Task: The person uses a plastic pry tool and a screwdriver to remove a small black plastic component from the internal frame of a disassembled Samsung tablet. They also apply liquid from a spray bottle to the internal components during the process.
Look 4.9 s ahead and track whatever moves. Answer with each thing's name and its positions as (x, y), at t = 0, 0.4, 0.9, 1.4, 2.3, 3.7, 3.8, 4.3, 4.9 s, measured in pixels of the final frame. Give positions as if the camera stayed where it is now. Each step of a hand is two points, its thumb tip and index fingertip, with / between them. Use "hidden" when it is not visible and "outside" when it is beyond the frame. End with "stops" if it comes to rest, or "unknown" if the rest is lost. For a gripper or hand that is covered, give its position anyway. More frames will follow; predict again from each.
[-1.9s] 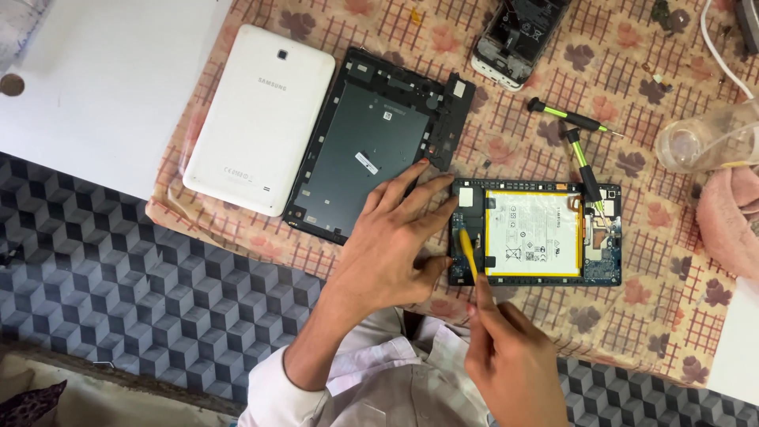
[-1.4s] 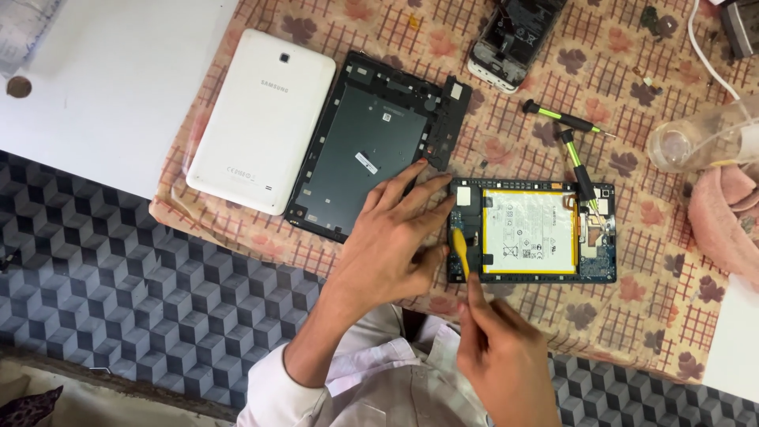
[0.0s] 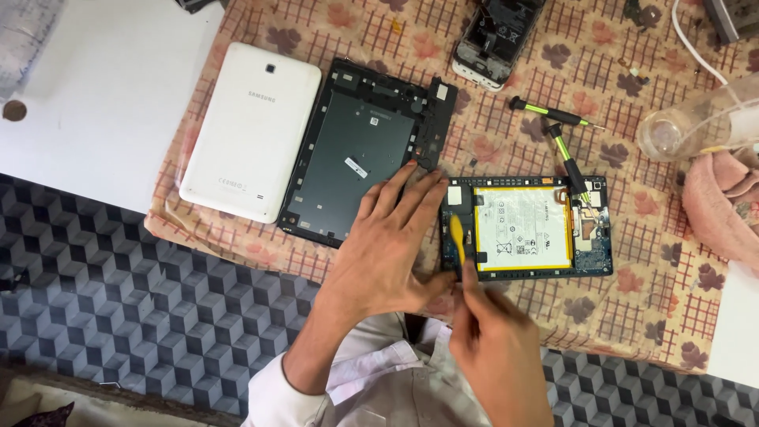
yellow and purple toothbrush: (464, 263) (640, 254) (653, 234) (653, 234) (644, 209) (406, 256) (410, 254) (395, 269) (376, 266)
small black plastic speaker cover: (435, 121) (435, 121) (435, 121) (435, 121) (372, 158) (343, 189) (341, 187) (337, 197) (325, 198)
left hand: (445, 279)/(436, 180) (455, 289)/(438, 200) (463, 281)/(449, 243) (438, 171)/(409, 187) (331, 145)/(402, 148) (286, 151)/(343, 166) (287, 149)/(335, 168) (330, 159)/(350, 156) (270, 157)/(334, 178)
right hand: (463, 304)/(466, 269) (638, 283)/(641, 274) (548, 252)/(559, 234) (513, 240)/(512, 223) (627, 243)/(633, 237) (416, 276)/(412, 254) (424, 273)/(424, 250) (413, 288)/(406, 264) (398, 286)/(386, 259)

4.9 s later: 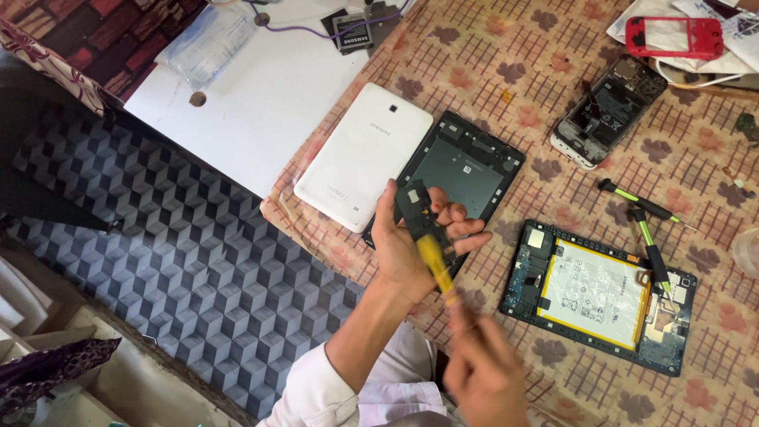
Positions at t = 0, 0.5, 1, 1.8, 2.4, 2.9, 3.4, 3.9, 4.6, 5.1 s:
yellow and purple toothbrush: (451, 293) (459, 281) (437, 284) (453, 300) (448, 293) (449, 328) (445, 340) (452, 351) (475, 283) (472, 295)
small black plastic speaker cover: (422, 223) (425, 232) (433, 235) (431, 245) (441, 257) (446, 252) (437, 251) (427, 247) (452, 259) (462, 268)
left hand: (387, 181)/(434, 210) (393, 184)/(434, 216) (397, 185)/(444, 216) (403, 182)/(472, 217) (435, 185)/(494, 231) (428, 183)/(486, 230) (411, 182)/(466, 222) (399, 184)/(457, 210) (452, 198)/(512, 226) (471, 202)/(526, 248)
right hand: (461, 325)/(458, 294) (457, 321)/(452, 290) (446, 319)/(444, 287) (457, 321)/(458, 296) (451, 321)/(455, 296) (456, 353)/(456, 328) (453, 357)/(455, 334) (456, 364)/(457, 339) (471, 308)/(479, 282) (477, 312)/(488, 286)

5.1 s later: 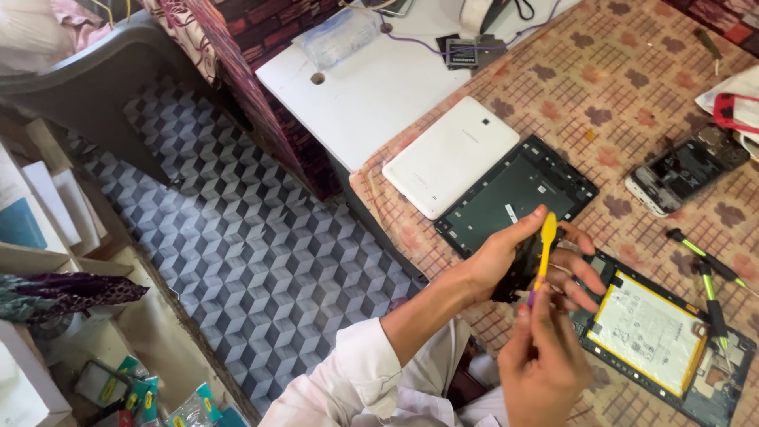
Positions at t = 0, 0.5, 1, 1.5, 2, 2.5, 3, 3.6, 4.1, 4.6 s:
yellow and purple toothbrush: (538, 281) (541, 295) (557, 310) (678, 378) (651, 307) (648, 288) (658, 290) (659, 290) (654, 288) (652, 289)
small black plastic speaker cover: (524, 261) (529, 264) (535, 271) (567, 259) (580, 248) (578, 256) (591, 281) (590, 278) (583, 268) (586, 285)
left hand: (543, 201)/(588, 255) (525, 195)/(582, 249) (522, 205)/(588, 257) (554, 213)/(585, 233) (556, 221)/(560, 200) (542, 273)/(539, 238) (562, 291)/(555, 285) (578, 301)/(573, 280) (553, 236)/(586, 233) (621, 267)/(643, 238)
right hand: (533, 305)/(551, 279) (536, 323)/(550, 296) (548, 342)/(565, 314) (632, 385)/(658, 382) (602, 315)/(631, 319) (609, 301)/(623, 295) (610, 301)/(621, 299) (611, 299)/(620, 297) (609, 299)/(616, 301) (605, 298)/(614, 299)

